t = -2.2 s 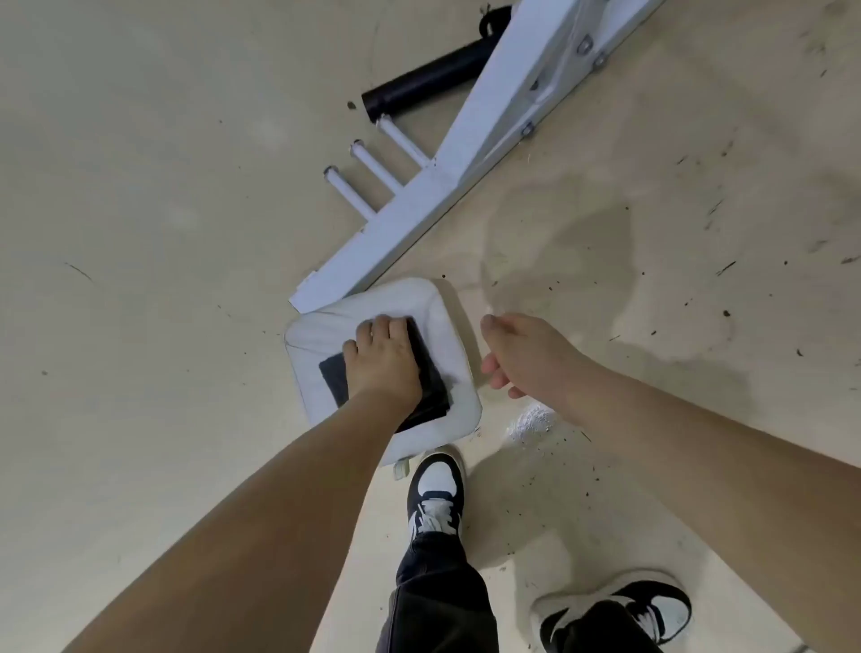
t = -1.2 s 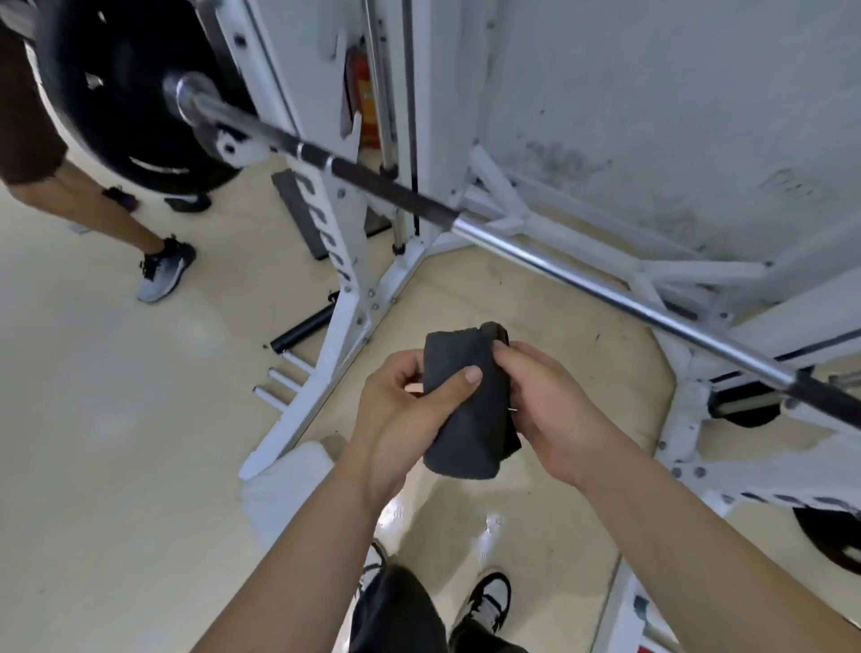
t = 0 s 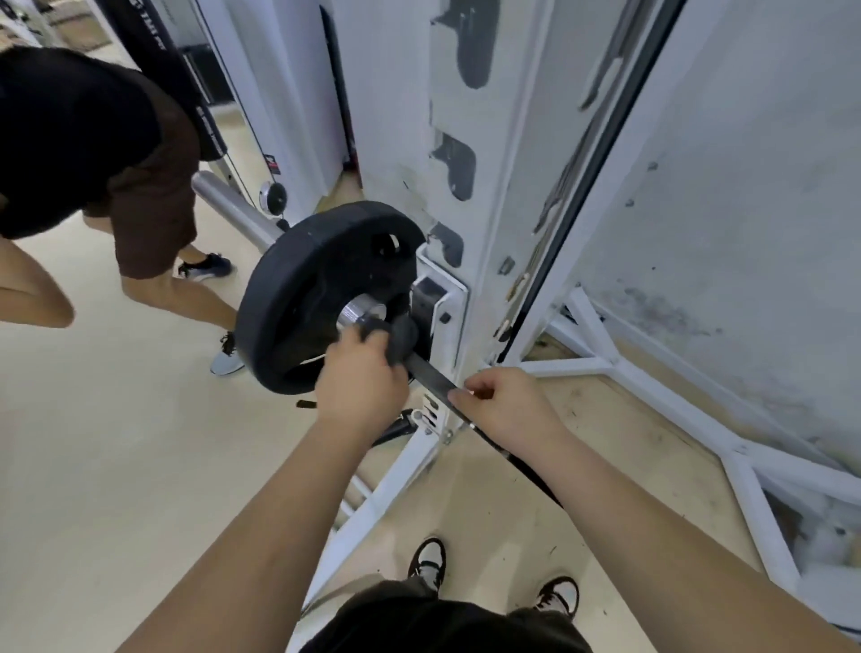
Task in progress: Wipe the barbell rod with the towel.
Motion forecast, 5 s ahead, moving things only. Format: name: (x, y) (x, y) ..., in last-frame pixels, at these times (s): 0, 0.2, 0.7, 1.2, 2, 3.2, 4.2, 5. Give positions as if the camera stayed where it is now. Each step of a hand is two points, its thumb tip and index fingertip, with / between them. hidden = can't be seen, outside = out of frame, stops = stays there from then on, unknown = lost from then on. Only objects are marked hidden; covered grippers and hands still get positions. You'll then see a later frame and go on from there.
dark gray towel: (394, 338) (406, 351) (409, 352) (426, 365) (485, 413) (470, 466) (442, 428) (462, 370)
left hand: (388, 357)/(376, 346) (403, 388)/(397, 382) (375, 364)/(387, 353) (395, 412)/(403, 390) (453, 455)/(466, 430) (456, 469)/(464, 463) (431, 424)/(440, 414) (455, 401)/(465, 375)
right hand: (456, 391)/(484, 415) (443, 395)/(470, 412) (444, 391)/(463, 401) (486, 436)/(501, 435) (503, 448)/(509, 451) (491, 439)/(487, 435) (500, 437)/(503, 444) (547, 466)/(545, 461)

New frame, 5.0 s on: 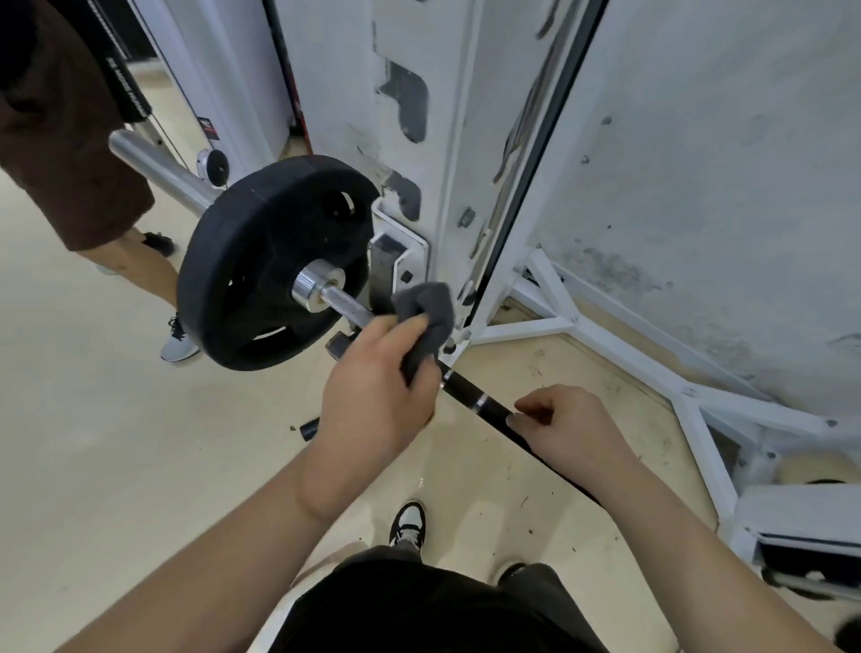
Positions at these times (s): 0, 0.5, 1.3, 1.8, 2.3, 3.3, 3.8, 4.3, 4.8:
dark gray towel: (424, 323) (471, 352) (492, 487) (492, 451) (463, 429) (563, 424) (590, 451) (634, 498) (509, 456)
left hand: (419, 355)/(427, 329) (447, 378)/(461, 350) (464, 472)/(472, 455) (483, 442)/(486, 409) (452, 392)/(455, 383) (536, 444)/(553, 415) (574, 483)/(585, 456) (620, 545)/(626, 520) (506, 461)/(508, 444)
right hand: (513, 412)/(510, 408) (529, 438)/(536, 444) (530, 441)/(540, 452) (534, 440)/(551, 463) (547, 435)/(549, 446) (659, 533)/(672, 527) (657, 534)/(666, 545) (658, 538)/(679, 554) (618, 504)/(622, 516)

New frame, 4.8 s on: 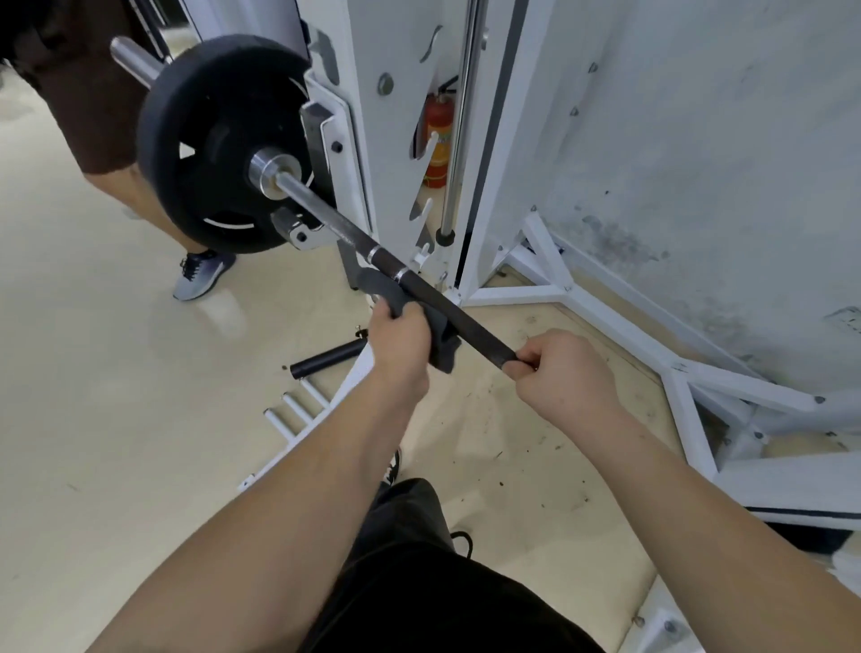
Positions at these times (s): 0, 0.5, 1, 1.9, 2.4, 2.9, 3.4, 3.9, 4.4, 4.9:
dark gray towel: (420, 318) (448, 349) (470, 370) (597, 397) (560, 353) (587, 389) (835, 612) outside (655, 593) (658, 556)
left hand: (416, 320)/(422, 309) (456, 355)/(454, 344) (478, 354)/(476, 338) (545, 403)/(594, 372) (523, 365)/(540, 333) (558, 432)/(587, 391) (767, 628)/(810, 582) (807, 643)/(840, 599) (648, 590)/(639, 566) (622, 524)/(632, 526)
right hand: (512, 363)/(516, 376) (513, 363)/(517, 370) (582, 390)/(582, 418) (591, 433)/(606, 444) (601, 431)/(617, 425) (728, 516)/(710, 505) outside outside outside/(829, 546) (730, 510)/(712, 499)

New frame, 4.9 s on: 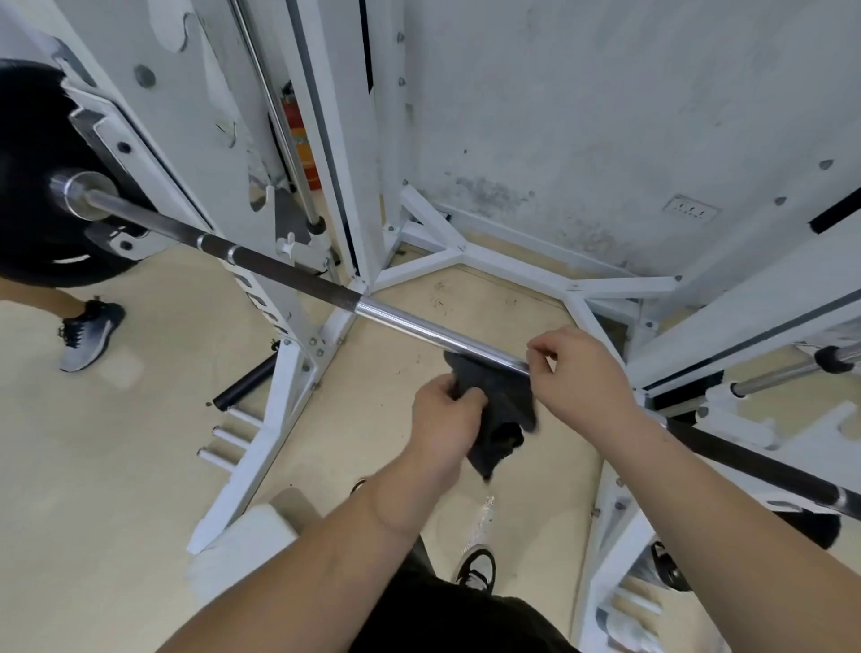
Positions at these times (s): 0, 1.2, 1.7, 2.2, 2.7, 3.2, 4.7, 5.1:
dark gray towel: (495, 411) (550, 345) (635, 388) (634, 392) (408, 291) (453, 360) (769, 444) (680, 428)
left hand: (463, 396)/(473, 395) (558, 362)/(542, 355) (626, 402)/(614, 385) (603, 411)/(601, 375) (396, 321)/(390, 291) (506, 378)/(457, 360) (778, 473)/(757, 439) (639, 405)/(637, 381)
right hand: (536, 353)/(527, 352) (689, 446)/(692, 446) (699, 437)/(706, 449) (678, 398)/(672, 403) (492, 336)/(490, 337) (627, 404)/(623, 397) (831, 500)/(825, 464) (757, 466)/(755, 436)

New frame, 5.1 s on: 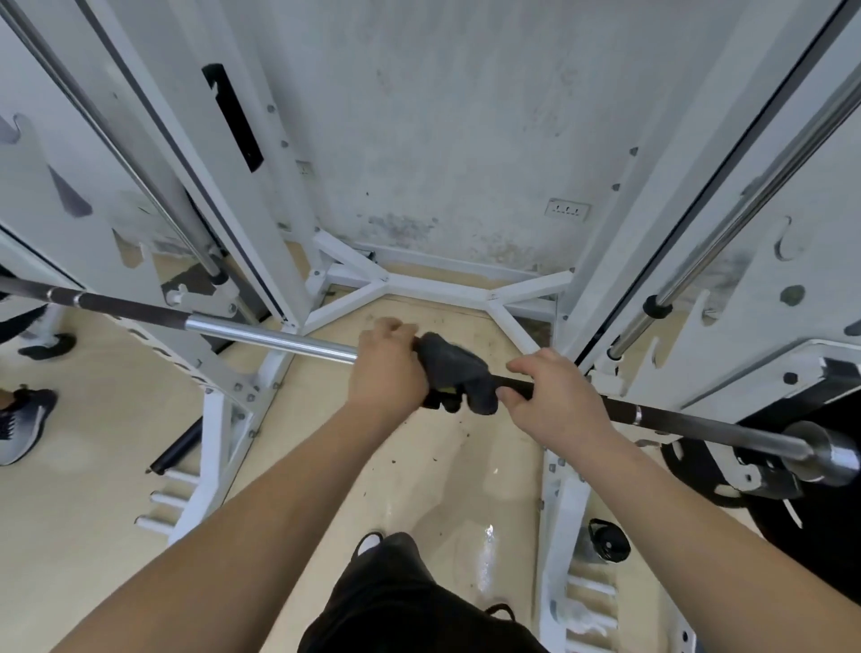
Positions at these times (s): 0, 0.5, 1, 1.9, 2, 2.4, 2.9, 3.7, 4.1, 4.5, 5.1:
dark gray towel: (455, 372) (391, 353) (298, 334) (508, 372) (554, 381) (546, 379) (513, 365) (545, 374) (599, 433) (493, 410) (547, 416)
left hand: (411, 357)/(418, 340) (356, 377)/(353, 349) (306, 368)/(290, 328) (522, 391)/(509, 380) (551, 400)/(542, 389) (530, 402)/(528, 387) (502, 383)/(499, 374) (504, 400)/(518, 354) (571, 454)/(575, 429) (486, 407)/(487, 399) (530, 414)/(524, 405)
right hand: (502, 387)/(507, 365) (433, 352)/(415, 342) (401, 349)/(391, 340) (626, 420)/(628, 410) (628, 412)/(628, 411) (633, 409)/(634, 414) (631, 410)/(632, 413) (629, 406)/(630, 412) (635, 407)/(628, 407) (632, 408)/(628, 410) (633, 410)/(631, 415)

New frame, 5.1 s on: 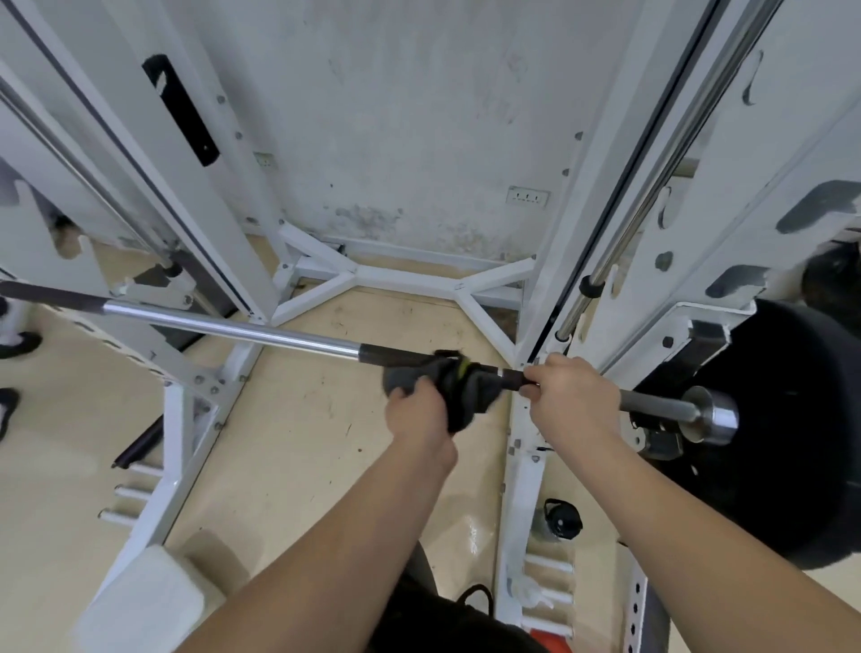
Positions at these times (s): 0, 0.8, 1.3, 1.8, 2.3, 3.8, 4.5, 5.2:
dark gray towel: (451, 386) (412, 385) (529, 431) (529, 432) (554, 382) (607, 409) (637, 406) (678, 417)
left hand: (433, 385)/(431, 377) (400, 379)/(400, 373) (504, 401)/(505, 395) (507, 377)/(503, 389) (530, 396)/(545, 387) (578, 400)/(601, 396) (623, 388)/(631, 380) (662, 413)/(679, 405)
right hand: (529, 377)/(531, 383) (531, 373)/(530, 381) (607, 425)/(609, 418) (636, 441)/(629, 415) (647, 445)/(644, 429) (647, 441)/(646, 431) (828, 396)/outside (825, 390)/outside

